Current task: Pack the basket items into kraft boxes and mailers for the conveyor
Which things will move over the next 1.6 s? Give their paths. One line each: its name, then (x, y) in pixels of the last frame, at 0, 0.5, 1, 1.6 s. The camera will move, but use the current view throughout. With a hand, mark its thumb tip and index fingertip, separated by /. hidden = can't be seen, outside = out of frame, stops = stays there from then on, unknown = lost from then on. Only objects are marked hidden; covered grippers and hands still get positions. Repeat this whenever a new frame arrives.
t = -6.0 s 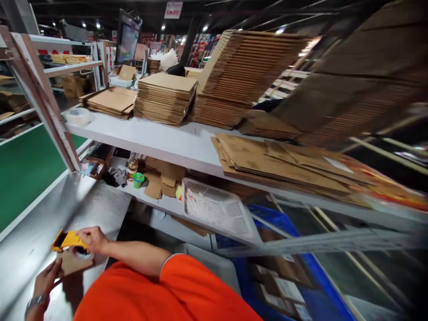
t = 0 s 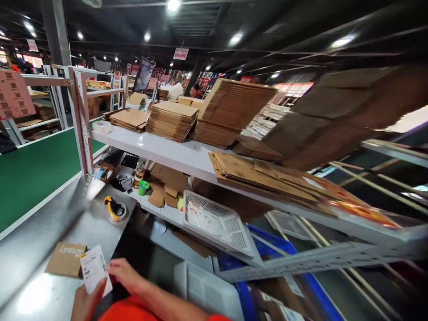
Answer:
white shipping label: (96, 271) (127, 251) (156, 255) (157, 257)
left hand: (106, 271)/(105, 276) (136, 253)/(135, 255) (166, 257)/(162, 261) (165, 263)/(151, 255)
right hand: (103, 264)/(107, 272) (152, 255)/(145, 261) (179, 262)/(170, 266) (176, 264)/(169, 268)

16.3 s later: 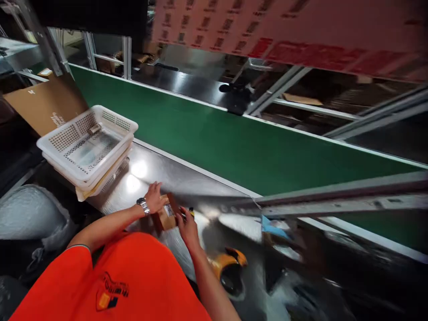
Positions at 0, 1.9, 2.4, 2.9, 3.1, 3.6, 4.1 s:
yellow and black utility knife: (187, 212) (195, 212) (194, 218) stops
small white product carton: (94, 129) (129, 105) (180, 214) (171, 207) (171, 204) (169, 204) hidden
left hand: (166, 197)/(165, 182) (144, 117)/(131, 114) (174, 199)/(173, 191) (166, 198)/(163, 195) (166, 199)/(162, 192) (165, 202)/(165, 193) (165, 205)/(170, 205)
right hand: (178, 213)/(177, 208) (198, 218)/(197, 214) (182, 222)/(181, 214) (174, 213)/(175, 206) (174, 211)/(174, 205) (174, 213)/(170, 207) (172, 219)/(167, 210)

